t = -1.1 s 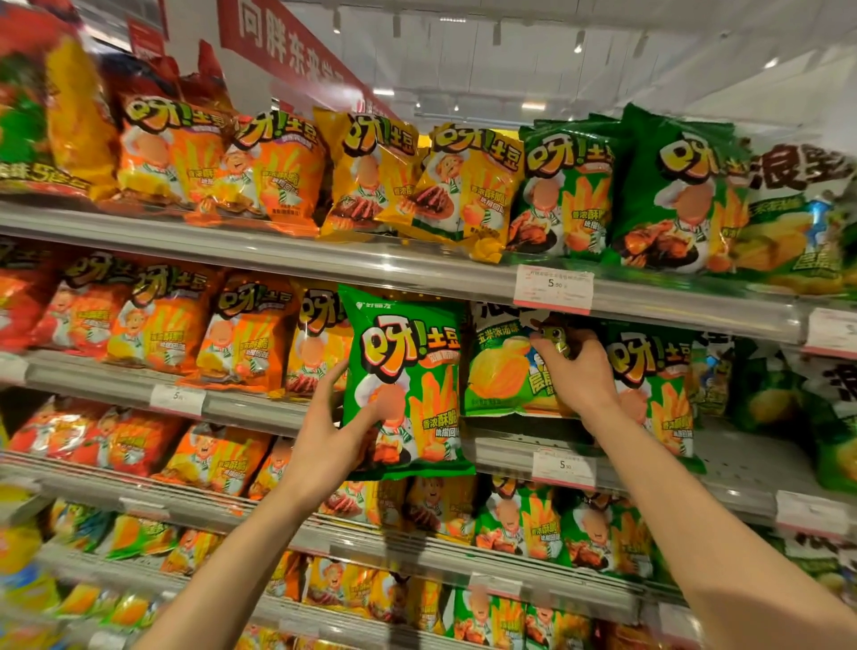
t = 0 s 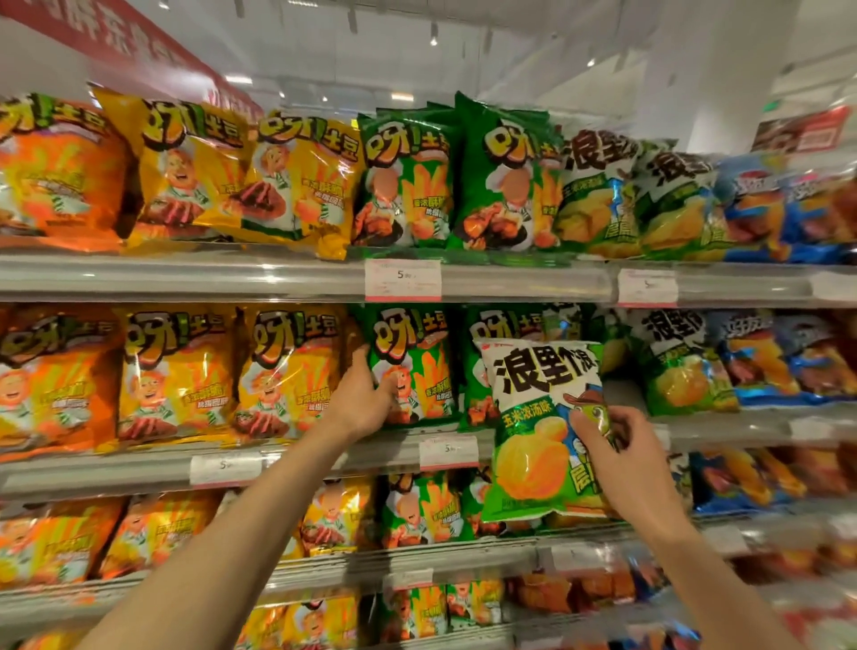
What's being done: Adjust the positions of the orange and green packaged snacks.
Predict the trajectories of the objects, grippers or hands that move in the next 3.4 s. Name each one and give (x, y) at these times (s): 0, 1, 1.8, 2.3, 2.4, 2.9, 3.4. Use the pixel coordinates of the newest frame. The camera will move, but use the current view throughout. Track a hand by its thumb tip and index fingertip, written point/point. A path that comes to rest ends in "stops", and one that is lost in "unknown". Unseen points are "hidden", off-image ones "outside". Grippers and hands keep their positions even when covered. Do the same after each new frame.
white and green corn chips bag: (545, 426) (549, 444) (642, 366) (621, 363) (622, 363) (615, 364) (614, 364)
left hand: (399, 368)/(367, 343) (539, 443)/(505, 390) (628, 353)/(597, 323) (617, 361)/(579, 334) (626, 367)/(583, 335) (634, 370)/(607, 335) (636, 370)/(602, 336)
right hand: (575, 411)/(593, 404) (575, 440)/(577, 429) (681, 360)/(671, 349) (675, 384)/(709, 348) (680, 385)/(714, 350) (679, 368)/(698, 338) (677, 367)/(695, 338)

